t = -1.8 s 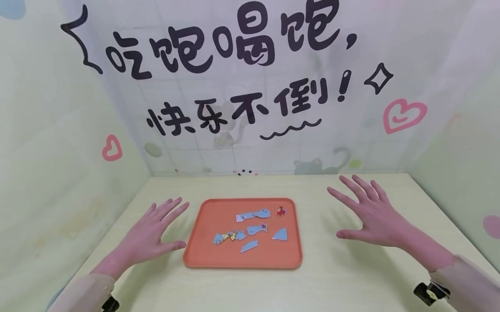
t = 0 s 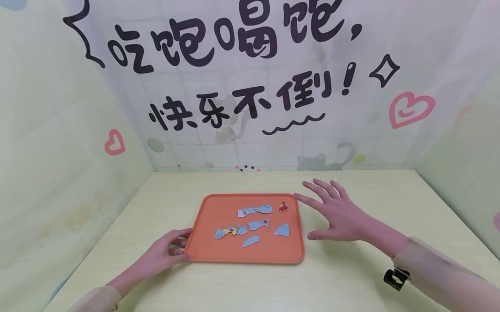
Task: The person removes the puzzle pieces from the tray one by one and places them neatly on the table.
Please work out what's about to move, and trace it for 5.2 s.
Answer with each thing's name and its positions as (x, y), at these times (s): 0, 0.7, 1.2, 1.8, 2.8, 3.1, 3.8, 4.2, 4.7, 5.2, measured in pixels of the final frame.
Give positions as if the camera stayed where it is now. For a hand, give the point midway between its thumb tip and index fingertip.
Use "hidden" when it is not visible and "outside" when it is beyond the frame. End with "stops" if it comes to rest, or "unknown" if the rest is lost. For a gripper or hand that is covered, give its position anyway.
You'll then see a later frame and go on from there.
light blue triangular puzzle piece: (283, 231) (283, 231) (283, 231) (282, 231) (292, 213) (299, 206) (309, 196) (310, 195) (310, 199) (310, 202)
right hand: (293, 214) (277, 221) (274, 226) (274, 231) (283, 215) (289, 208) (298, 198) (300, 197) (300, 201) (301, 203)

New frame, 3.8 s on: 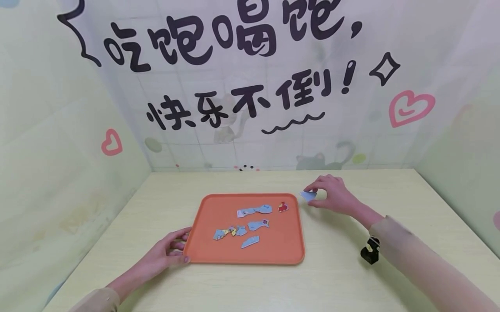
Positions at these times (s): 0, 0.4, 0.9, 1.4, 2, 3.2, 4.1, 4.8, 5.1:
right hand: (298, 198) (300, 197) (300, 201) (300, 202) (300, 202) (300, 203) (288, 196) (272, 200) (271, 202)

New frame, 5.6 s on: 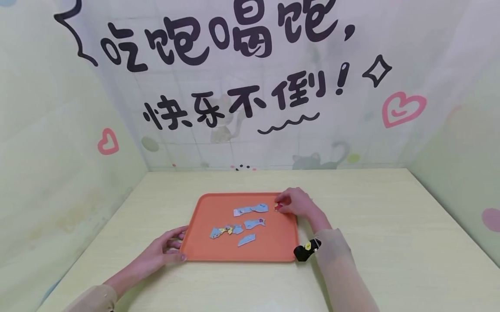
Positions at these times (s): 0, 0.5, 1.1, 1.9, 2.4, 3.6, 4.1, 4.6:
small red puzzle piece: (279, 206) (279, 207) (286, 203) (308, 191) (318, 195) (324, 203) stops
right hand: (268, 205) (268, 206) (274, 202) (298, 192) (309, 194) (315, 201) stops

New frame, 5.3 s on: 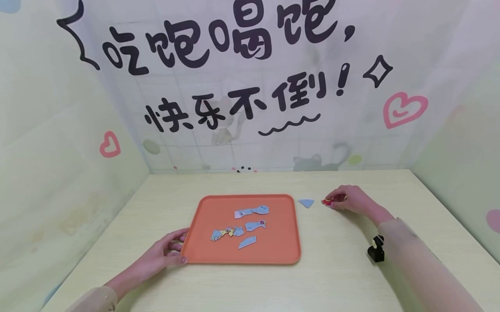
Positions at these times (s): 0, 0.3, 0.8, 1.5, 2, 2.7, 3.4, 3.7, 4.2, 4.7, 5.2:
light blue curved puzzle piece: (263, 210) (263, 210) (263, 210) (263, 210) (263, 210) (263, 210) (261, 210) (262, 210) (263, 209) (283, 197) (312, 194)
right hand: (319, 202) (320, 202) (318, 201) (296, 193) (271, 191) (251, 200) (253, 209) (253, 210) (256, 208) (276, 196) (304, 193)

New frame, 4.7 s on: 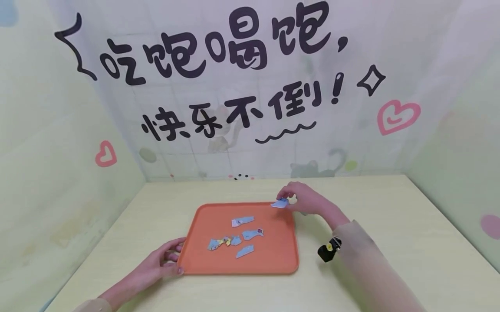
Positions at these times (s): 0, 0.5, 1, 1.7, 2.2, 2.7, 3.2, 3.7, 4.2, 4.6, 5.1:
light blue curved puzzle piece: (280, 204) (309, 200) (325, 199) (338, 201) (344, 208) (345, 208) stops
right hand: (273, 203) (302, 200) (318, 199) (331, 201) (335, 206) (337, 207) stops

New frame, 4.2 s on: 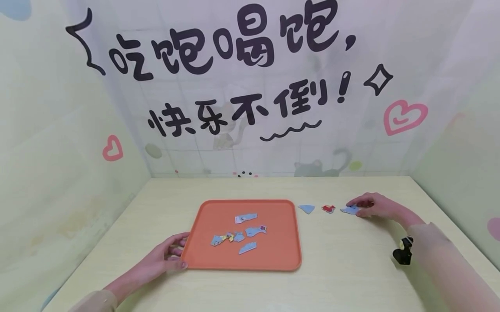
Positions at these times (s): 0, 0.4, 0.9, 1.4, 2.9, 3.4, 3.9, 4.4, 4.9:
light blue puzzle piece with purple spot: (255, 231) (255, 231) (255, 231) (255, 231) (255, 231) (255, 231) (253, 232) (256, 225) (269, 213)
right hand: (342, 209) (341, 209) (342, 210) (339, 207) (248, 204) (240, 222) (242, 232) (245, 226) (257, 214)

